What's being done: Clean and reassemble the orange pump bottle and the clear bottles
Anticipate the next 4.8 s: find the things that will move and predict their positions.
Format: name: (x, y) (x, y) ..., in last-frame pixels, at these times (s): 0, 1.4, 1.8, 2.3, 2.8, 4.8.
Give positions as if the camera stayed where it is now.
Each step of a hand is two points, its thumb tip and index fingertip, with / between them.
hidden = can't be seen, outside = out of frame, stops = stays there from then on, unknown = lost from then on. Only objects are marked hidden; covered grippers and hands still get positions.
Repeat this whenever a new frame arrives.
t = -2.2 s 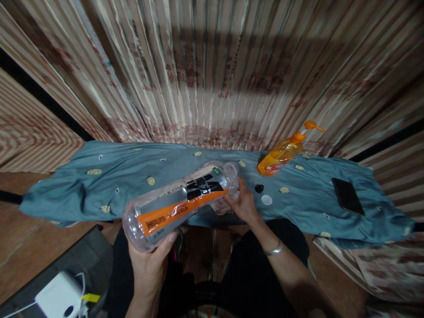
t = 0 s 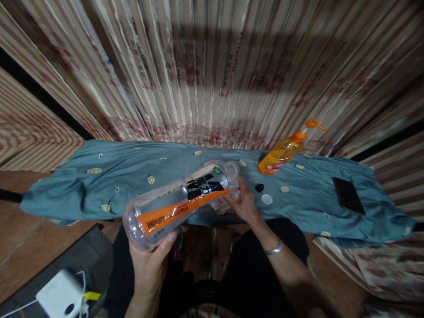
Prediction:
left hand: (177, 224)/(138, 200) (179, 225)/(140, 199) (180, 224)/(150, 203) (179, 226)/(143, 201) unknown

